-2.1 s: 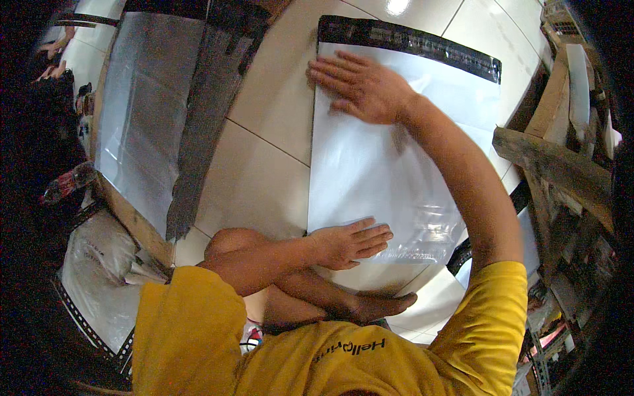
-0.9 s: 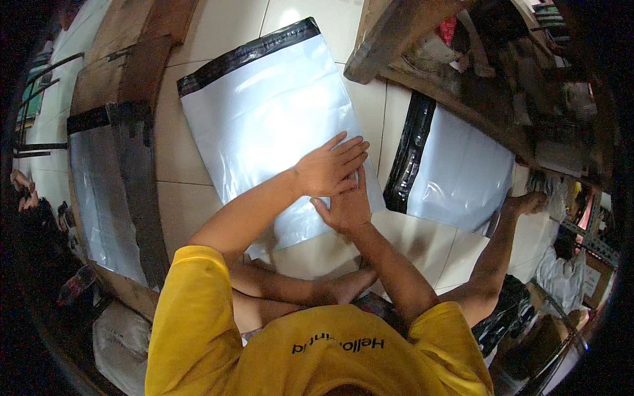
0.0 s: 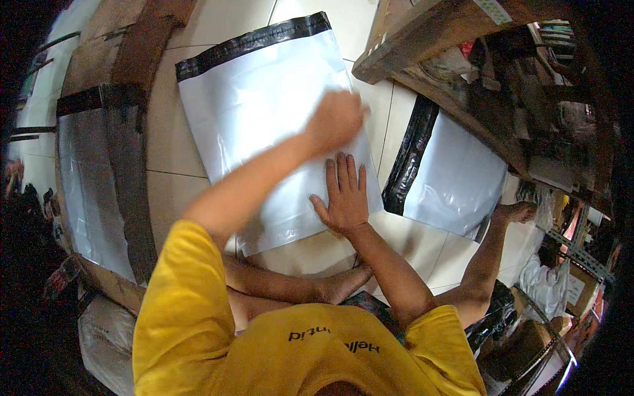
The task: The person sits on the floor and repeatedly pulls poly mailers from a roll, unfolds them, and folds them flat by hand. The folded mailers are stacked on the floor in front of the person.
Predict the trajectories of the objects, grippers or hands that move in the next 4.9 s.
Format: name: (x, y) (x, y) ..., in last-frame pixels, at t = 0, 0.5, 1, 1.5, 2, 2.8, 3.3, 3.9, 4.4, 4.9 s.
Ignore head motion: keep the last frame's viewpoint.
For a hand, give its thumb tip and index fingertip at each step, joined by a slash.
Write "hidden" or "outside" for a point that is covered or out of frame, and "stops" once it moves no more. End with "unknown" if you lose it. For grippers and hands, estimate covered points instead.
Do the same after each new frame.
left hand: (357, 122)/(357, 110) (332, 62)/(331, 53) (338, 153)/(340, 136) (292, 55)/(292, 41) (323, 228)/(316, 192) (329, 235)/(334, 204) (336, 229)/(335, 200) (334, 223)/(327, 191) (333, 237)/(338, 204) (328, 242)/(328, 202)
right hand: (314, 196)/(330, 161) (311, 200)/(329, 165) (314, 195)/(331, 161) (314, 199)/(331, 163) (324, 190)/(333, 158) (262, 79)/(258, 66) (270, 192)/(262, 180) (257, 202)/(262, 196) (206, 102)/(201, 92) (257, 178)/(242, 172)

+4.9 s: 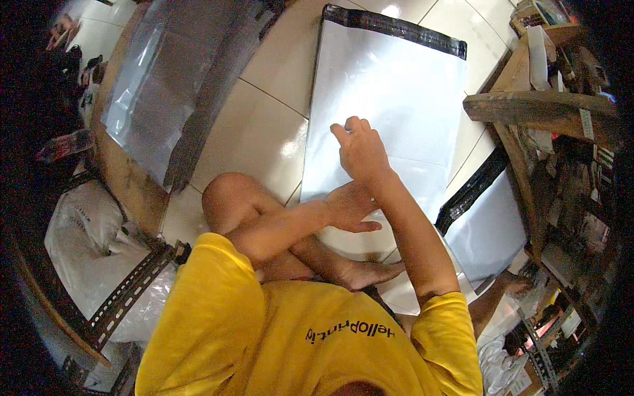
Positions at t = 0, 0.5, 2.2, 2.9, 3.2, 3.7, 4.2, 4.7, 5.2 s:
stack of white poly mailers with black seal strips: (386, 114) (386, 114) (381, 123) (411, 34) (395, 35) (413, 32) stops
bundle of pale blue-white poly mailers with black seal strips: (485, 220) (485, 220) (485, 220) (485, 220) (485, 220) (483, 222) (485, 221) (459, 215) (448, 215)
left hand: (377, 230)/(395, 195) (346, 218)/(361, 194) (315, 99)/(303, 92) outside outside (434, 233)/(452, 222) (445, 225)/(449, 219) (393, 217)/(395, 216) (373, 205)/(377, 203)
right hand: (348, 141)/(336, 129) (329, 171)/(323, 159) (441, 144)/(440, 137) (460, 72)/(467, 73) (447, 68)/(475, 72) (452, 258)/(462, 243) (452, 241)/(458, 236) (435, 271)/(441, 263) (439, 280)/(443, 273)

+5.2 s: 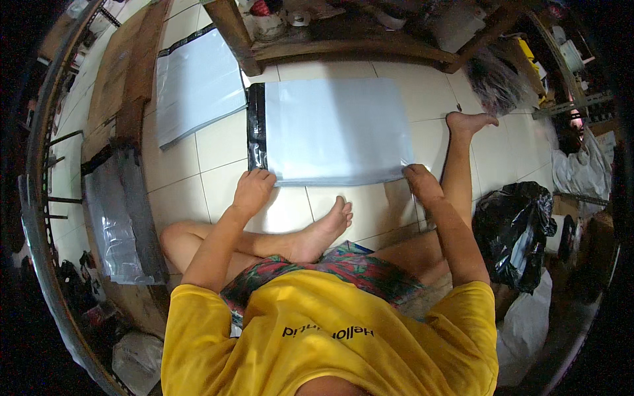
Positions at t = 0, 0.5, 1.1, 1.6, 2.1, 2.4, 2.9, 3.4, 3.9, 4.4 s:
bundle of pale blue-white poly mailers with black seal strips: (332, 132) (330, 139) (330, 136) (329, 145) (331, 141) (334, 137) (329, 131) (346, 163) (344, 84) (347, 97)
left hand: (268, 185)/(269, 182) (261, 172)/(255, 162) (291, 187)/(289, 172) (303, 189)/(305, 175) (312, 167)/(313, 149) (322, 163)/(319, 149) (322, 140)/(324, 126) (334, 140)/(338, 146) (349, 147)/(293, 96) (326, 170)/(302, 137)
right hand: (409, 178)/(405, 170) (406, 170)/(408, 159) (402, 179)/(394, 163) (405, 166)/(412, 153) (385, 166)/(384, 145) (363, 167)/(360, 145) (349, 154)/(348, 123) (356, 160)/(358, 173) (320, 171)/(321, 117) (302, 143)/(324, 96)

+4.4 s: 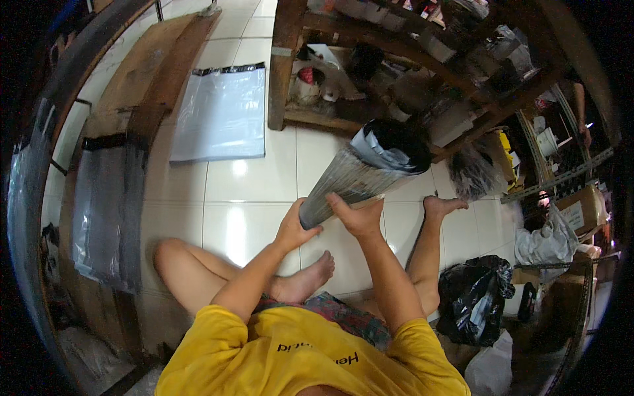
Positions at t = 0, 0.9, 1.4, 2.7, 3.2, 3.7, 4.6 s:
bundle of pale blue-white poly mailers with black seal strips: (357, 173) (382, 141) (385, 159) (393, 238) (382, 231) (399, 232) (405, 228)
left hand: (321, 229)/(307, 197) (289, 218)/(270, 192) (302, 237)/(283, 187) (302, 303)/(339, 257) (314, 322)/(327, 255) (327, 326)/(321, 258) (326, 328)/(319, 257)
right hand: (323, 201)/(346, 169) (404, 112)/(425, 99) (428, 120)/(440, 107) (476, 161)/(448, 132) (430, 198)/(391, 156) (444, 217)/(404, 158) (422, 199)/(392, 157)

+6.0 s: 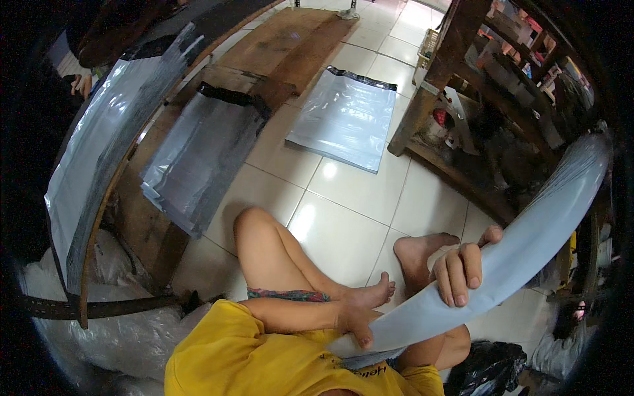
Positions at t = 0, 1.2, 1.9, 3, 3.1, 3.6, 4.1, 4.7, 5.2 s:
bundle of pale blue-white poly mailers with black seal strips: (485, 277) (447, 211) (432, 215) (438, 221) (429, 221) (425, 211) (427, 204) (433, 205) (432, 213)
left hand: (370, 346)/(395, 277) (386, 250)/(389, 208) (383, 250)/(369, 212) (391, 244)/(376, 209) (390, 244)/(375, 209) (390, 241)/(373, 206) (377, 241)/(380, 213) (394, 239)/(387, 205) (387, 244)/(377, 211)
right hand: (501, 290)/(492, 213) (390, 241)/(414, 210) (467, 174)/(471, 114) (438, 140)/(452, 115) (424, 160)/(446, 141) (406, 127)/(431, 110) (427, 133)/(445, 121) (433, 124)/(445, 118) (438, 124)/(449, 119)

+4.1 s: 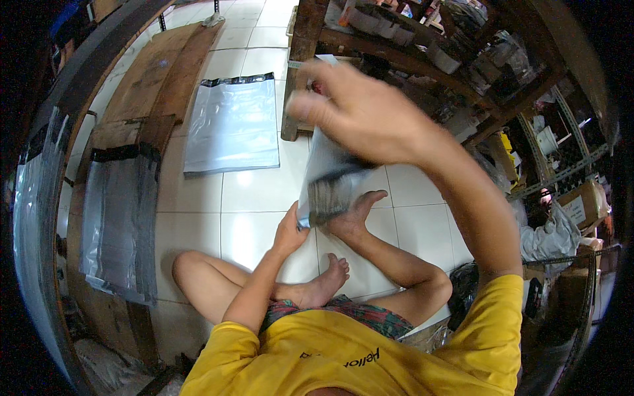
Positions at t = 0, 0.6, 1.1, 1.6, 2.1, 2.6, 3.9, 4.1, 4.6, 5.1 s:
bundle of pale blue-white poly mailers with black seal strips: (335, 178) (339, 178) (343, 184) (346, 176) (346, 179) (340, 169) (351, 181) (356, 177) (356, 175) (363, 171)
left hand: (308, 229)/(298, 202) (322, 221)/(299, 193) (320, 228)/(295, 202) (326, 222)/(300, 191) (320, 227)/(295, 200) (324, 215)/(303, 182) (318, 228)/(302, 198) (324, 227)/(300, 195) stops
right hand: (286, 122)/(312, 94) (290, 109)/(311, 91) (298, 105)/(316, 91) (308, 88)/(320, 84) (308, 91)/(318, 74) (313, 96)/(323, 88) (316, 111)/(323, 105) (314, 92)/(323, 89) (336, 96)/(329, 86) (371, 122)/(364, 103)

